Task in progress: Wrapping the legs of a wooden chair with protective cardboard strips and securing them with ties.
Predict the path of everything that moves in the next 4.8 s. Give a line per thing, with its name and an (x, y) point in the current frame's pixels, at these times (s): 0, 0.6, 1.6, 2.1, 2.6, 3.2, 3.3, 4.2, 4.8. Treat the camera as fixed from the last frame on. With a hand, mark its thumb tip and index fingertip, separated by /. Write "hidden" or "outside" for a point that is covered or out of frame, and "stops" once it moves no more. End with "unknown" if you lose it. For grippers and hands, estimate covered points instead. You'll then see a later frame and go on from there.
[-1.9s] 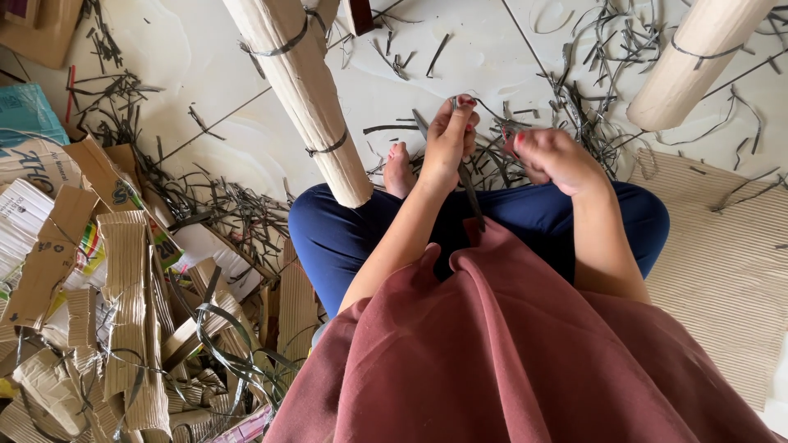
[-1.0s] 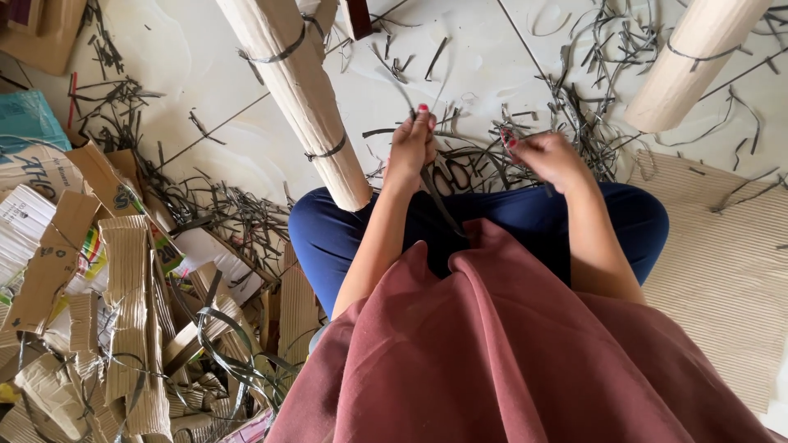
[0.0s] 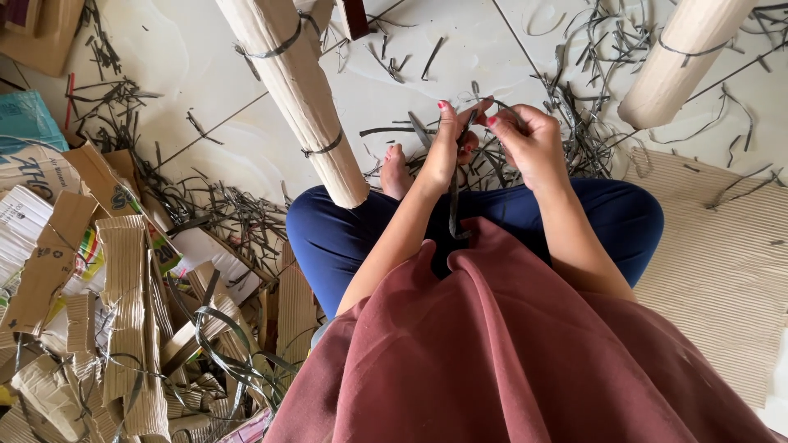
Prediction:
gray plastic tie strip: (485, 105) (488, 109) (537, 84) (475, 135) (475, 138) (500, 113) (485, 108) (489, 119) (492, 117)
left hand: (441, 101)/(484, 103) (487, 115)/(485, 116) (491, 147)/(487, 134) (425, 98)/(433, 120) (438, 102)/(437, 127) (456, 106)/(488, 138) (469, 110)/(495, 144) (482, 125)/(482, 122) (482, 125)/(486, 122)
right hand: (488, 115)/(497, 130) (494, 121)/(494, 121) (572, 82)/(572, 85) (500, 143)/(508, 163) (596, 83)/(598, 118) (492, 118)/(506, 132) (488, 120)/(501, 133) (493, 137)/(503, 150) (505, 126)/(505, 121)

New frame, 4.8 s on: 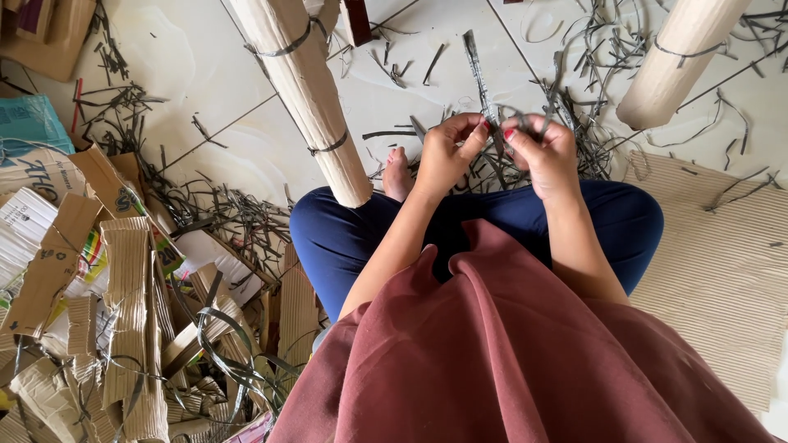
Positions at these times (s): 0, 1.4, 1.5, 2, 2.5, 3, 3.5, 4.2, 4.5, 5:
gray plastic tie strip: (492, 121) (495, 119) (495, 117) (496, 114) (491, 117) (497, 121) (496, 122) (500, 127) (493, 119) (465, 119)
left hand: (482, 128)/(487, 126) (489, 124)/(486, 104) (490, 125)/(492, 116) (489, 127)/(486, 124) (489, 123)/(486, 121) (490, 122)/(494, 122) (495, 128)/(491, 128) (489, 140)/(492, 137) (445, 101)/(455, 103) (428, 94)/(429, 99)
right hand: (505, 130)/(505, 125) (494, 122)/(499, 126) (493, 123)/(496, 130) (500, 119)/(504, 130) (495, 126)/(499, 149) (505, 124)/(505, 130) (505, 126)/(502, 139) (508, 136)/(507, 142) (531, 120)/(525, 121) (487, 187)/(496, 183)

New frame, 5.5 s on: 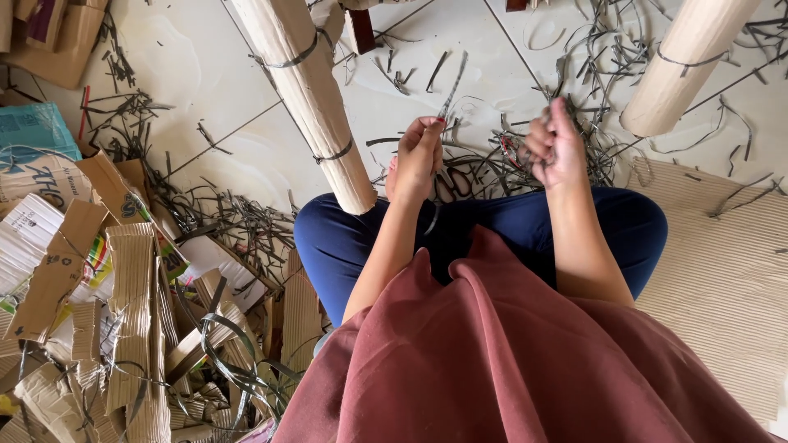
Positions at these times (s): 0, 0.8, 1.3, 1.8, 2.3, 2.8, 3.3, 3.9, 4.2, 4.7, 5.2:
gray plastic tie strip: (443, 118) (492, 111) (488, 112) (565, 60) (493, 113) (512, 50) outside outside outside outside outside
left hand: (439, 120)/(443, 128) (484, 123)/(479, 120) (457, 112)/(465, 118) (468, 189)/(463, 200) (468, 133)/(472, 136) (506, 63)/(514, 68) (522, 7)/(530, 5) (514, 26)/(515, 19) (511, 18)/outside (538, 3)/(543, 2) (531, 11)/(540, 10)
right hand: (563, 98)/(550, 121) (488, 119)/(491, 120) (506, 110)/(502, 111) (556, 61)/(558, 67) (513, 101)/(506, 112) (518, 47)/(518, 37) outside outside outside outside outside

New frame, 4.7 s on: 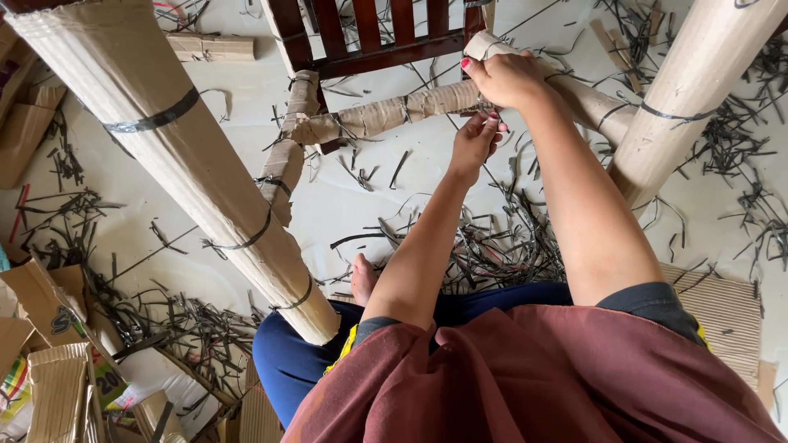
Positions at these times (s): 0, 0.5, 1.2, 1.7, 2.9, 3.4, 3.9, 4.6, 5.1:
gray plastic tie strip: (484, 101) (490, 108) (496, 100) (494, 83) (489, 82) (487, 84) (496, 89) (482, 79) (484, 77)
left hand: (494, 120)/(498, 119) (488, 129)/(496, 128) (484, 121)/(494, 114) (471, 84)/(492, 71) (479, 98)/(464, 47) (470, 88)/(479, 80) (481, 97)/(483, 95) (452, 118)/(482, 87) (477, 73)/(474, 77)
right hand: (465, 59)/(490, 88) (492, 93)/(479, 77) (500, 96)/(492, 86) (501, 90)/(503, 86) (498, 82)/(492, 69) (497, 83)/(488, 84) (508, 71)/(496, 67) (489, 53)/(474, 51) (500, 90)/(497, 79)

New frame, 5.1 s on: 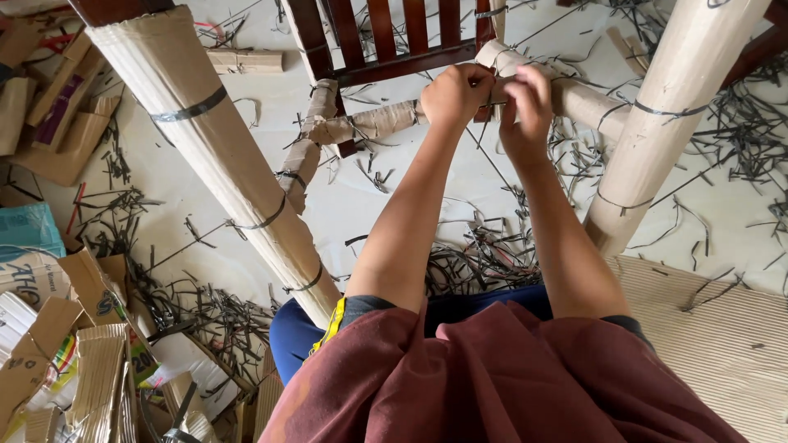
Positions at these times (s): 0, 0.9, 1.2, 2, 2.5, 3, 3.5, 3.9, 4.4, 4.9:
gray plastic tie strip: (492, 86) (492, 88) (493, 92) (494, 88) (489, 104) (472, 110) stops
black-handled scissors: hidden hidden hidden hidden hidden hidden (413, 257) (413, 257) (432, 249) (442, 245)
left hand: (488, 82)/(485, 87) (483, 86)/(482, 80) (478, 88)/(480, 82) (483, 95)/(486, 86) (471, 87)/(471, 91) (480, 149)/(467, 116) (446, 307)/(443, 281) (446, 305)/(439, 293) (450, 317)/(450, 310) (432, 288)/(430, 271)
right hand: (509, 99)/(506, 88) (501, 80)/(507, 72) (502, 85)/(501, 74) (505, 84)/(498, 82) (505, 118)/(500, 114) (504, 199)/(493, 199) (495, 261)/(490, 262) (420, 276)/(414, 272) (433, 264)/(447, 249) (454, 251)/(460, 252)

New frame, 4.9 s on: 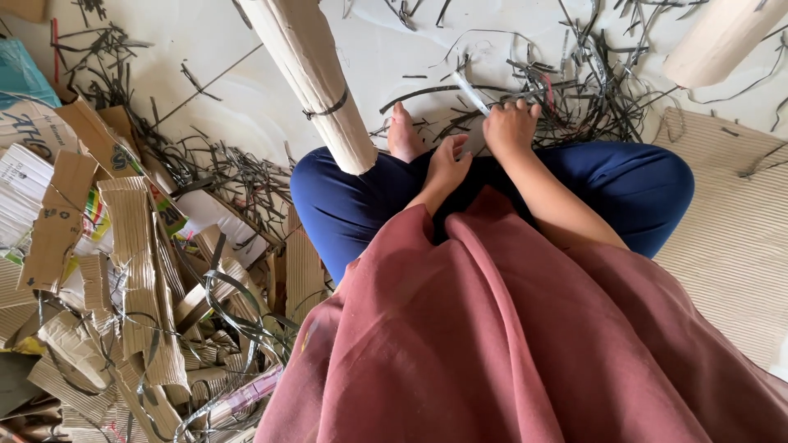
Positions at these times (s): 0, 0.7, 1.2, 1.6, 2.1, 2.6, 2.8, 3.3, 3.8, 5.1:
black-handled scissors: (483, 106) (485, 86) (522, 19) outside outside outside outside outside outside outside
left hand: (468, 155)/(465, 139) (485, 84)/(491, 81) (523, 18)/(521, 5) outside outside outside outside outside outside outside
right hand: (492, 116)/(498, 117) (515, 102)/(524, 83) (496, 78)/(505, 75) (485, 64)/(491, 53) (475, 30)/(477, 38) outside/(512, 4) (489, 2)/(494, 16) outside/(513, 5) (495, 3)/(526, 8) outside/(501, 16)

